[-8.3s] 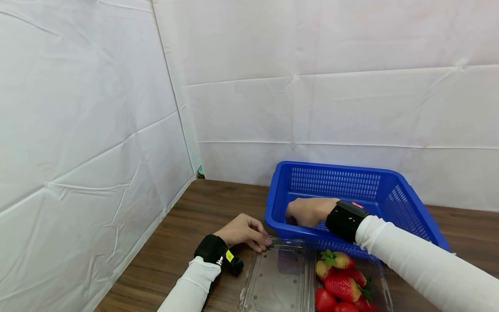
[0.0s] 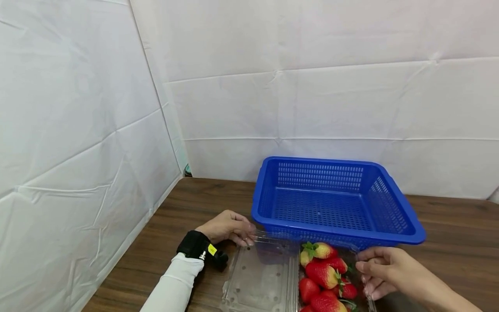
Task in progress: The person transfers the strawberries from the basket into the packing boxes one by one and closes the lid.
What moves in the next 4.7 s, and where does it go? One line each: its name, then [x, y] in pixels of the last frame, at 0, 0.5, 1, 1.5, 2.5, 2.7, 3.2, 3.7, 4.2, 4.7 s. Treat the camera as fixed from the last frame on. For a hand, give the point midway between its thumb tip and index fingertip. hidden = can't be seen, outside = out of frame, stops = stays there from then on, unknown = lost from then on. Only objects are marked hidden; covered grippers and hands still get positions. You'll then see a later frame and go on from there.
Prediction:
clear plastic clamshell box: [299, 276] [296, 278] [293, 278] [298, 279] [312, 280] [311, 281] [310, 284] [310, 286] stops
left hand: [256, 228] [256, 225] [266, 236] [276, 244] [280, 248] stops
right hand: [354, 259] [352, 260] [350, 263] [347, 266] [343, 271] [342, 271] [341, 272] [342, 267] stops

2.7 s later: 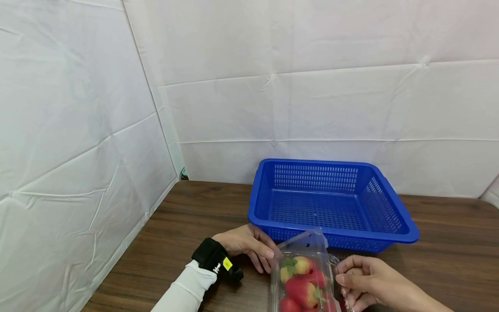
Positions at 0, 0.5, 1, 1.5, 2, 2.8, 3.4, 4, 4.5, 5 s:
left hand: [278, 251] [278, 252] [279, 253] [278, 253] [279, 253] [279, 253] [277, 261] [282, 257] [286, 258] [287, 262]
right hand: [338, 272] [337, 272] [338, 267] [334, 266] [335, 269] [334, 268] [341, 271] [343, 265] [338, 260] [339, 259]

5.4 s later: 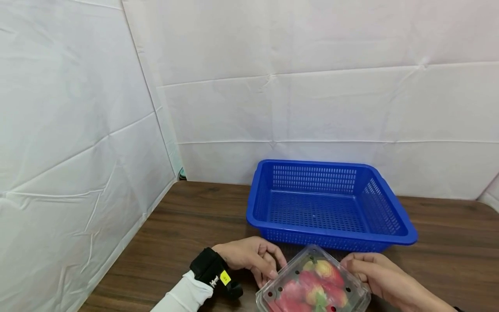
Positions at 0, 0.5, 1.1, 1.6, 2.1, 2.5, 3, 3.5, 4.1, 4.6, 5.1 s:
clear plastic clamshell box: [313, 287] [311, 287] [315, 286] [316, 285] [316, 285] [315, 282] [317, 278] stops
left hand: [281, 267] [284, 257] [274, 260] [275, 255] [273, 249] [266, 261] [270, 280] [272, 289] [272, 293] stops
right hand: [340, 261] [338, 261] [343, 259] [343, 257] [348, 260] [351, 261] stops

